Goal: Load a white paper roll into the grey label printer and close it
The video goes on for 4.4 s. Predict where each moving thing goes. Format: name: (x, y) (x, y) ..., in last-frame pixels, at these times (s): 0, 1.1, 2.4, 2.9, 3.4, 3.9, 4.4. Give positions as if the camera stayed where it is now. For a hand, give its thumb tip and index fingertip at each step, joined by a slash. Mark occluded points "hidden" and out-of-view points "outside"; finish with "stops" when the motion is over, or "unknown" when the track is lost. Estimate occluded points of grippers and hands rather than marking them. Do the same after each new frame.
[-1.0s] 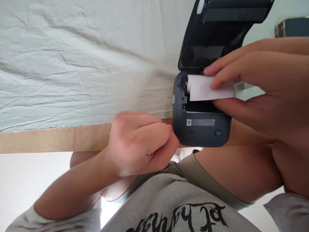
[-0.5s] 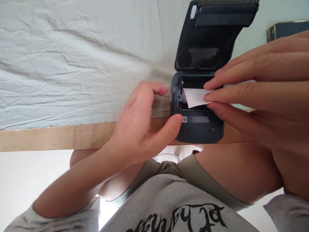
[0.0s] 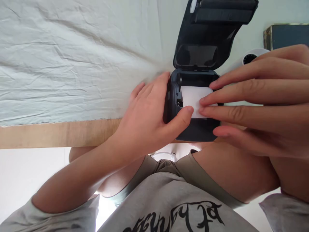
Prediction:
thick white paper roll: (195, 102) (199, 115) stops
left hand: (185, 108)/(179, 85) (187, 114)/(181, 84) (184, 88)/(180, 85) (187, 147)/(183, 95) (200, 145)/(183, 91) (195, 141)/(173, 88) (178, 119)/(179, 86)
right hand: (213, 128)/(198, 120) (238, 87)/(275, 122) (191, 99)/(224, 118) (212, 102)/(220, 118) (237, 87)/(225, 117) (210, 106)/(239, 116) (221, 71)/(235, 80)

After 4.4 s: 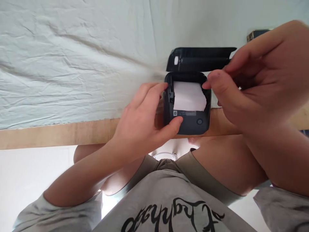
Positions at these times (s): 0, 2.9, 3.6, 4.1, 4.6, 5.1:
thin white paper roll with black core: hidden (226, 69) (212, 73) (200, 77) (188, 81) (189, 84)
left hand: (172, 116)/(171, 87) (182, 123)/(177, 76) (182, 129)/(183, 71) (179, 131)/(171, 86) (181, 130)/(172, 87) (186, 114)/(176, 87)
right hand: (203, 74)/(216, 80) (200, 81)/(208, 61) unknown

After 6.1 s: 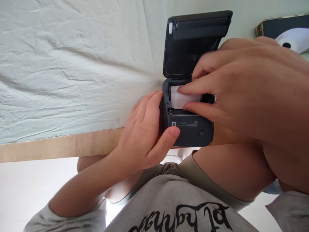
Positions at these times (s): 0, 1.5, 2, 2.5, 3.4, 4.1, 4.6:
thin white paper roll with black core: hidden (186, 107) (189, 114) (191, 123) stops
left hand: (182, 131)/(172, 94) (179, 120)/(171, 89) (182, 131)/(171, 84) (182, 131)/(167, 78) (186, 136)/(173, 91) (193, 156)/(169, 97) (192, 147)/(159, 88)

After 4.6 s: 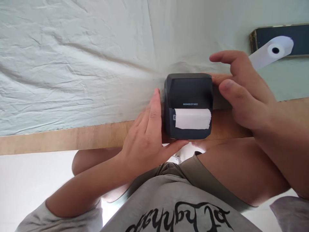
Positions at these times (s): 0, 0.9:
left hand: (192, 139)/(164, 82) (188, 143)/(165, 90)
right hand: (222, 80)/(203, 63) (203, 113)/(198, 67)

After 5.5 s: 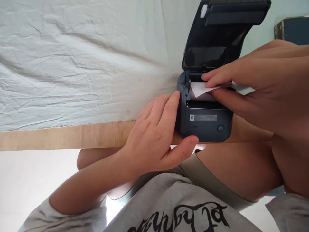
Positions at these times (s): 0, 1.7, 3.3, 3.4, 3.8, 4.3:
thick white paper roll: (208, 91) (213, 119) stops
left hand: (197, 145)/(190, 95) (210, 136)/(207, 95) (208, 145)/(187, 84) (208, 144)/(186, 87) (199, 137)/(181, 86) (204, 142)/(190, 90)
right hand: (210, 85)/(203, 84) (260, 90)/(256, 114) (257, 96)/(235, 121) (241, 98)/(237, 120) (212, 97)/(244, 111) (217, 64)/(215, 76)

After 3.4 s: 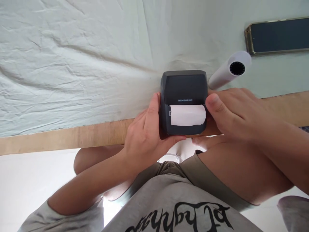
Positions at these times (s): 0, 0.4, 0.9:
left hand: (189, 137)/(164, 88) (180, 132)/(161, 88) (184, 135)/(168, 91)
right hand: (202, 95)/(216, 115) (186, 96)/(218, 107) (184, 68)/(192, 78)

